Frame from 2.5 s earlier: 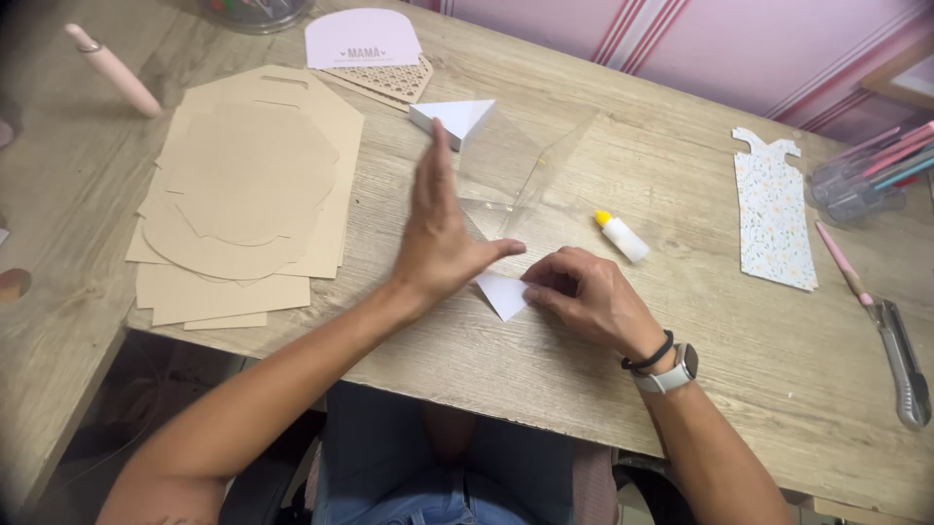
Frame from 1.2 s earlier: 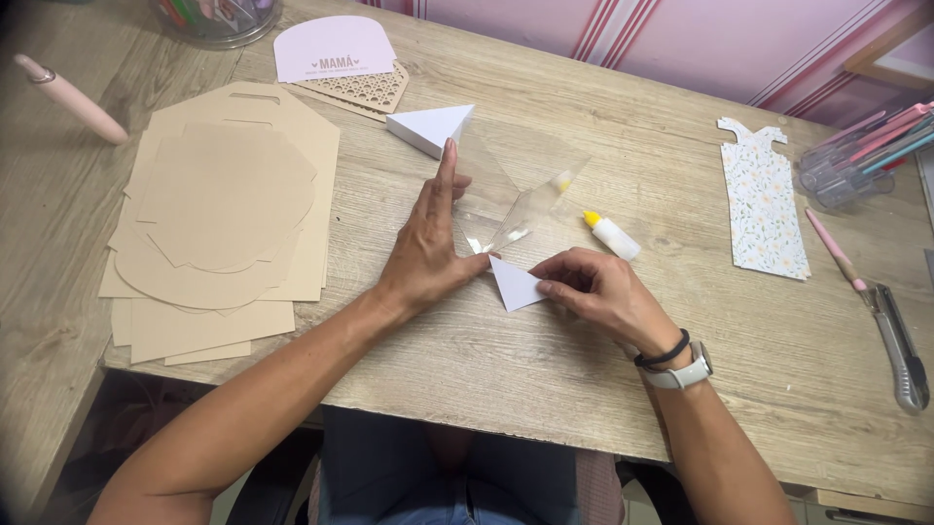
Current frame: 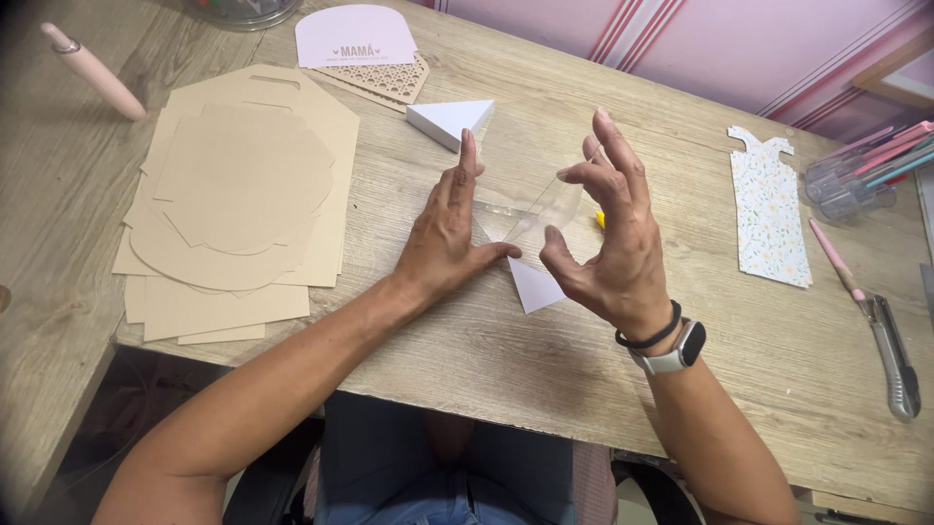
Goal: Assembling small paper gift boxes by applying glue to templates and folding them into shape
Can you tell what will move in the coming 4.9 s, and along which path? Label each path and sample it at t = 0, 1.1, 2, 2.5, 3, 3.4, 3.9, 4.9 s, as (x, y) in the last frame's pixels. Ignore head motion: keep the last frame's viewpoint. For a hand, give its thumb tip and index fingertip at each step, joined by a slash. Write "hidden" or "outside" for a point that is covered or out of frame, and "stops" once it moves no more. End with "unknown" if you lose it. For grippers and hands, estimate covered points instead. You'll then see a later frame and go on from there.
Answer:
clear plastic box sleeve: (528, 201) (530, 183) (531, 193) (539, 192) (549, 199) (525, 205) (536, 218) (547, 206)
glue bottle with yellow cap: (601, 220) (601, 220) (601, 220) (601, 220) (601, 220) (615, 237) (691, 246) (640, 194)
left hand: (526, 256)/(465, 136) (530, 224)/(472, 126) (511, 227)/(452, 117) (482, 234)/(460, 118) (486, 251)/(483, 132) (515, 268)/(486, 137) (532, 182)/(548, 176) (498, 153)/(587, 147)
right hand: (553, 227)/(563, 178) (591, 222)/(599, 144) (557, 236)/(624, 135) (575, 227)/(611, 142) (577, 283)/(631, 175) (608, 258)/(631, 223) (682, 255)/(693, 266) (586, 219)/(620, 165)

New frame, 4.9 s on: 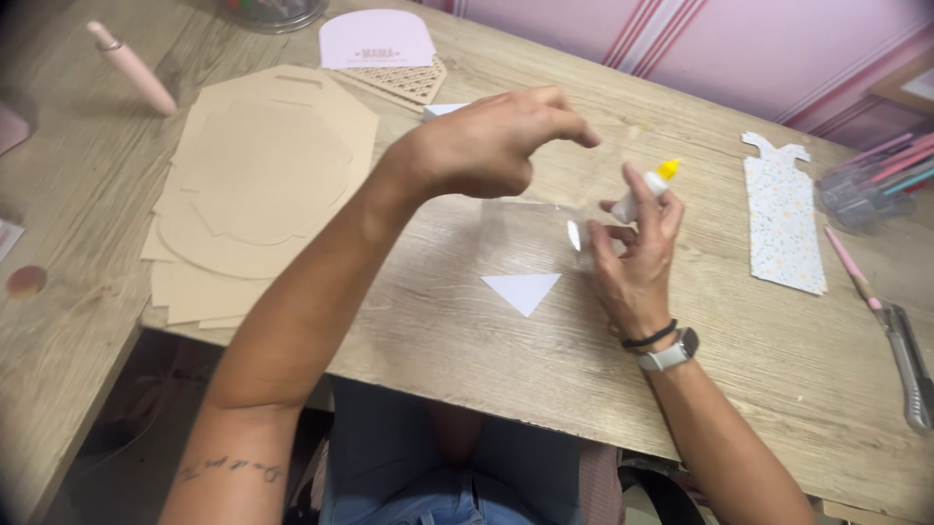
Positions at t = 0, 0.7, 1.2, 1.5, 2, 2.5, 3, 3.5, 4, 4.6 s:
clear plastic box sleeve: (555, 204) (569, 206) (562, 187) (562, 187) (552, 187) (600, 7) outside (540, 8) stops
flat white paper triangle: (522, 292) (522, 292) (522, 292) (522, 292) (522, 292) (522, 292) (522, 292) (511, 283) (521, 287) (531, 81)
white triangular box lid: (441, 111) (441, 111) (441, 111) (441, 111) (441, 111) (475, 119) (512, 105) (521, 79) stops
glue bottle with yellow cap: (645, 191) (649, 238) (624, 246) (617, 253) stops
left hand: (507, 150)/(594, 146) (597, 203)/(607, 152) (473, 294)/(479, 271) (449, 318)/(453, 309) (443, 259)/(450, 221) (474, 151)/(466, 107) (502, 133)/(506, 86) (519, 103)/(511, 38) (499, 301)/(508, 249) (453, 314)/(454, 284)
right hand: (593, 218)/(627, 166) (629, 249)/(659, 215) (609, 258)/(626, 236) (599, 264)/(628, 231) (562, 254)/(645, 139) (584, 65)/outside (538, 26)/outside (516, 317)/(515, 247) (525, 323)/(516, 251) (560, 74)/(574, 68)

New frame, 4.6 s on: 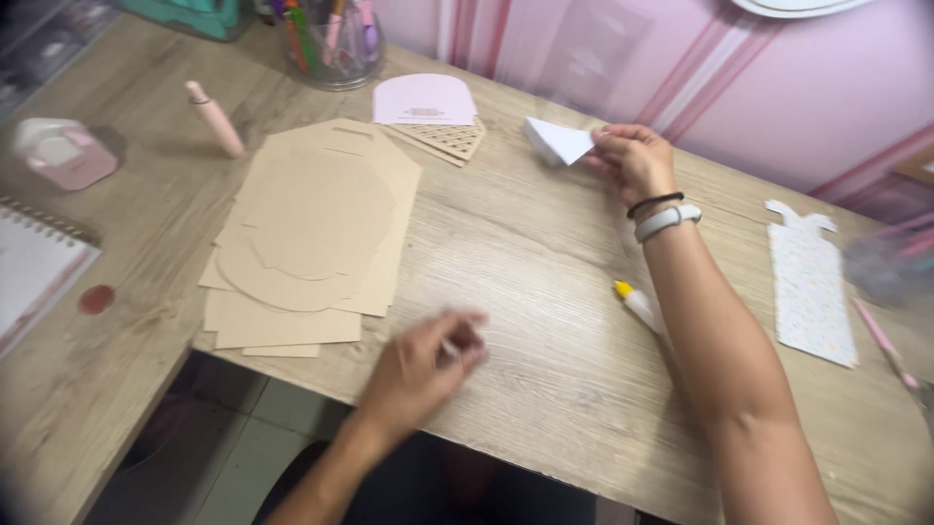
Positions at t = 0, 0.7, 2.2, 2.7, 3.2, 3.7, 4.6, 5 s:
kraft template with rounded top and pointed base: (314, 219) (313, 219) (578, 318) (561, 313) (570, 280) (559, 287) (575, 297) (560, 291)
left hand: (485, 356)/(487, 327) (302, 245)/(245, 187) (536, 340)/(560, 324) (504, 342)/(520, 331) (548, 324)/(543, 240) (506, 310)/(502, 231) (549, 351)/(547, 346) (550, 352)/(541, 341)
right hand: (594, 137)/(607, 133) (580, 261)/(599, 219) (587, 365)/(574, 350) (625, 365)/(580, 315) (559, 326)/(600, 254) (606, 340)/(640, 259) (576, 345)/(566, 337) (565, 360)/(572, 354)

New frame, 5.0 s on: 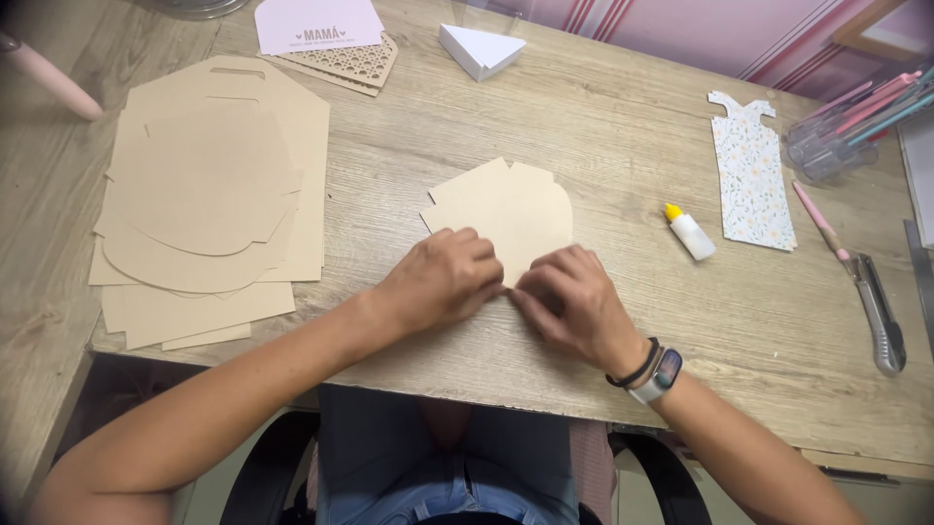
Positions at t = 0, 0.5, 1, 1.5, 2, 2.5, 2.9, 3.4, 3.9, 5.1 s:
kraft template with rounded top and pointed base: (504, 222) (510, 224) (500, 238) (495, 249) (498, 256) (483, 263) (485, 264) (486, 278) (471, 276) (471, 290)
left hand: (500, 287)/(490, 278) (501, 290)/(491, 259) (503, 197)/(507, 157) (503, 194)/(513, 176) (457, 212)/(504, 166) (436, 224)/(437, 202) (438, 222)/(440, 205) (439, 246)/(456, 229) (413, 246)/(382, 192) (442, 229)/(470, 212)
right hand: (516, 294)/(523, 286) (532, 235)/(540, 192) (535, 222)/(545, 170) (526, 214)/(528, 177) (530, 213)/(524, 192) (480, 216)/(469, 180) (510, 199)/(493, 162) (504, 223)/(481, 216) (497, 242)/(491, 197) (519, 250)/(509, 212)

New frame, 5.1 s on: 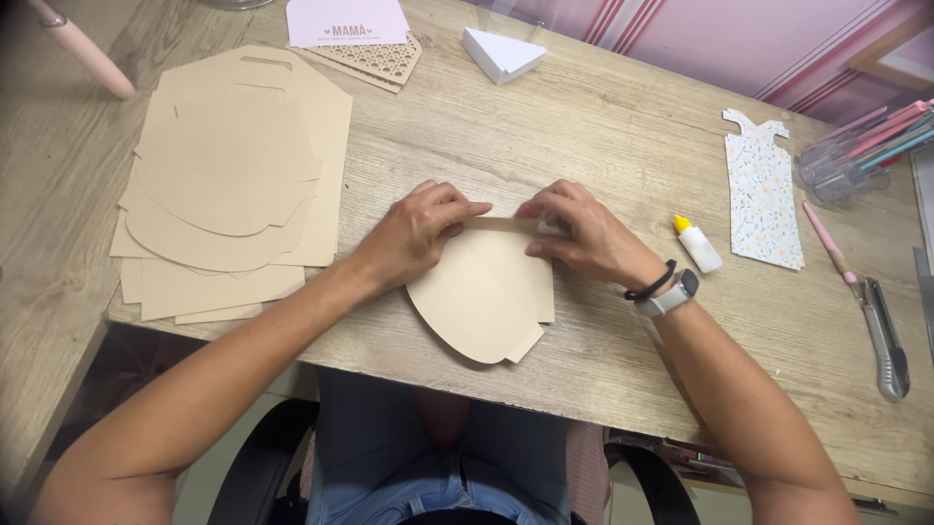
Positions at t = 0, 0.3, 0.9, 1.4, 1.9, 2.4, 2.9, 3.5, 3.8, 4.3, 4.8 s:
kraft template with rounded top and pointed base: (482, 289) (482, 298) (479, 295) (474, 296) (499, 286) (513, 294) (499, 297) (504, 306) stops
pink MAMÁ card: (347, 20) (347, 20) (347, 20) (347, 20) (347, 20) (347, 20) (347, 20) (361, 26) (367, 16) (372, 23) (509, 253)
pink MAMÁ card: hidden hidden hidden hidden hidden hidden hidden hidden hidden (387, 52) (407, 27)
left hand: (456, 228)/(485, 213) (458, 250)/(475, 246) (467, 241)/(472, 205) (422, 260)/(446, 247) (431, 269)/(439, 266) (460, 276)/(457, 217) (447, 244)/(443, 187) (350, 42)/outside (323, 10)/outside outside (464, 227)/(469, 205)
right hand: (531, 253)/(523, 216) (510, 276)/(493, 241) (532, 272)/(548, 224) (492, 414)/(495, 322) (538, 347)/(528, 315) (580, 275)/(588, 244) (560, 290)/(560, 263) (588, 266)/(591, 240) (590, 263)/(593, 238) (610, 253)/(613, 236) (573, 267)/(578, 230)

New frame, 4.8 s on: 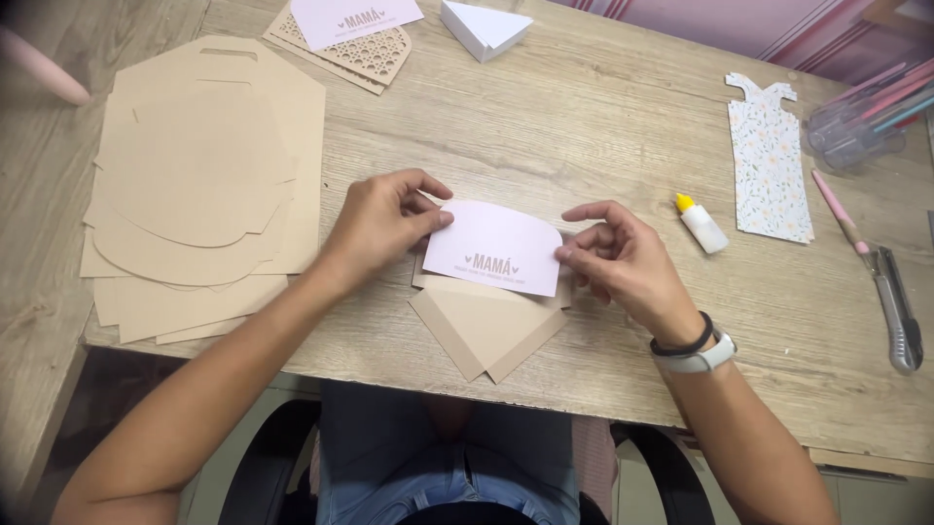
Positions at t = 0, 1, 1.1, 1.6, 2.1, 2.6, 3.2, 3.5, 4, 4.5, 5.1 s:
glue bottle with yellow cap: (702, 225) (702, 225) (702, 225) (702, 225) (702, 225) (702, 225) (702, 225) (702, 225) (702, 225) (696, 215) (601, 256)
pink MAMÁ card: (493, 248) (491, 242) (492, 240) (492, 237) (486, 240) (490, 240) (494, 252) (504, 259) (572, 257) (493, 200) (411, 166)
left hand: (443, 222)/(448, 198) (442, 299)/(449, 256) (439, 294)/(447, 257) (427, 290)/(435, 229) (429, 290)/(435, 219) (429, 290)/(439, 227) (438, 285)/(458, 203) (449, 278)/(465, 197) (522, 294)/(565, 186) (512, 294)/(488, 123) (421, 223)/(455, 78)
right hand: (562, 257)/(566, 217) (553, 276)/(559, 242) (552, 276)/(560, 241) (554, 294)/(559, 245) (552, 302)/(559, 247) (552, 306)/(561, 245) (553, 300)/(564, 233) (557, 256)/(569, 206) (594, 224)/(615, 179) (670, 205)/(708, 163) (562, 284)/(574, 236)

